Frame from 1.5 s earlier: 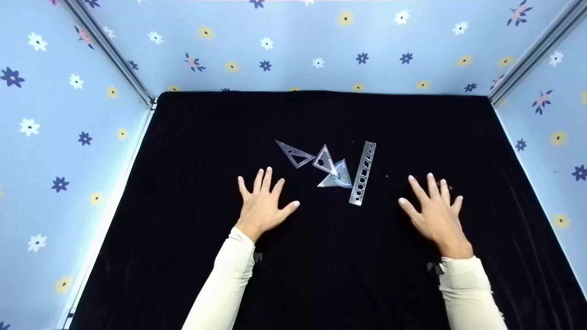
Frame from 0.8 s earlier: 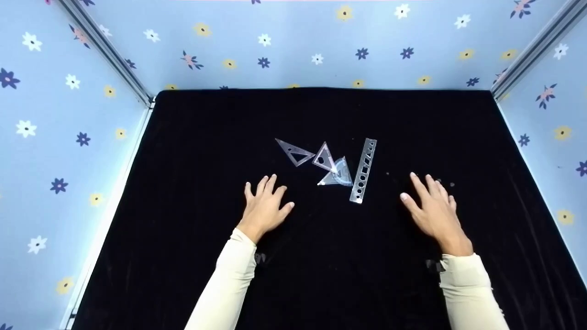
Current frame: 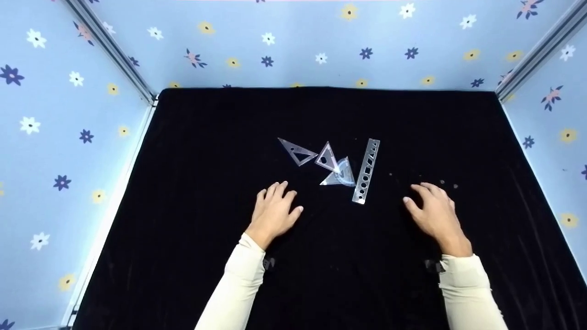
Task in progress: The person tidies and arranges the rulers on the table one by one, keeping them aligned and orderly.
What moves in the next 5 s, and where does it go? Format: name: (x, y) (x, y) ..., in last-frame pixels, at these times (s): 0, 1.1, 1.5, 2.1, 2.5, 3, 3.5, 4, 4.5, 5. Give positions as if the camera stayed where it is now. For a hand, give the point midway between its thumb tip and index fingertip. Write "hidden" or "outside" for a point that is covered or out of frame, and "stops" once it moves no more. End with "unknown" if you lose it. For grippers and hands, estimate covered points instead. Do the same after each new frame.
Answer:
left hand: (291, 196) (310, 202) (314, 205) (323, 212) (329, 212) (336, 213) (343, 210) (341, 202) (342, 201) (337, 198)
right hand: (402, 187) (397, 180) (394, 177) (385, 173) (383, 170) (383, 165) (377, 158) (377, 152) (376, 145) (376, 141)

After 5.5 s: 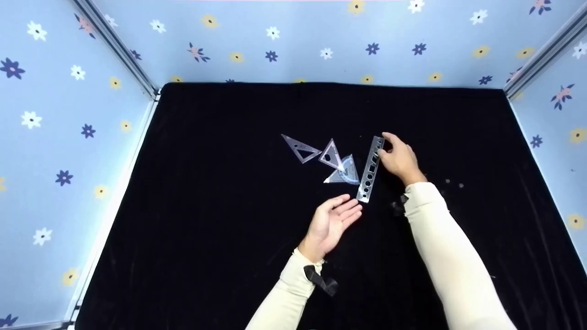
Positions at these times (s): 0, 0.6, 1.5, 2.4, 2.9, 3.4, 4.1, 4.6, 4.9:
clear straight stencil ruler: (371, 170) (371, 170) (372, 171) (374, 174) (372, 178) (366, 179) (353, 184) (343, 187) (337, 187)
left hand: (339, 193) (338, 194) (340, 198) (340, 200) (335, 202) (326, 200) (309, 202) (301, 209) (296, 210)
right hand: (375, 137) (376, 140) (375, 136) (386, 139) (388, 144) (387, 152) (379, 159) (367, 158) (360, 158)

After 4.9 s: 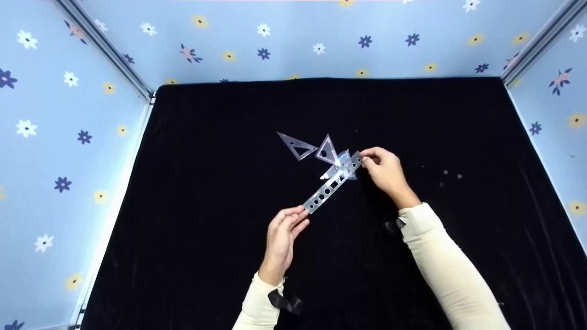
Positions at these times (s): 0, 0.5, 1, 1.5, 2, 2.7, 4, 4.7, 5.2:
clear straight stencil ruler: (333, 182) (321, 187) (310, 189) (305, 192) (301, 195) (295, 198) (288, 201) stops
left hand: (294, 208) (286, 215) (277, 221) (275, 229) (276, 236) stops
right hand: (356, 153) (344, 153) (329, 152) (320, 155) (309, 160) (298, 161) (288, 161) (287, 165) (287, 169)

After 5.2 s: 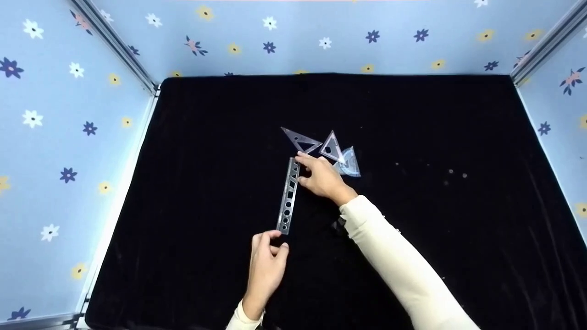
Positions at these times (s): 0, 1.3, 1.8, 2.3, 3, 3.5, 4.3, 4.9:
left hand: (277, 234) (279, 235) (280, 237) (281, 232) (300, 227) (304, 215) (278, 179) (272, 153)
right hand: (291, 164) (293, 176) (294, 178) (299, 174) (314, 170) (320, 164) (311, 158) (310, 153)

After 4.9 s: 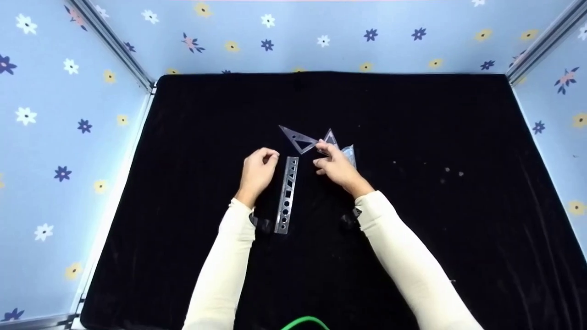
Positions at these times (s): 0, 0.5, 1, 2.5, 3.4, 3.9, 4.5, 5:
left hand: (270, 152) (276, 136) (272, 126) (272, 120) (273, 118) (274, 119) (275, 122) (278, 125)
right hand: (308, 151) (311, 149) (311, 148) (311, 148) (313, 145) (318, 141) (322, 139) (324, 146)

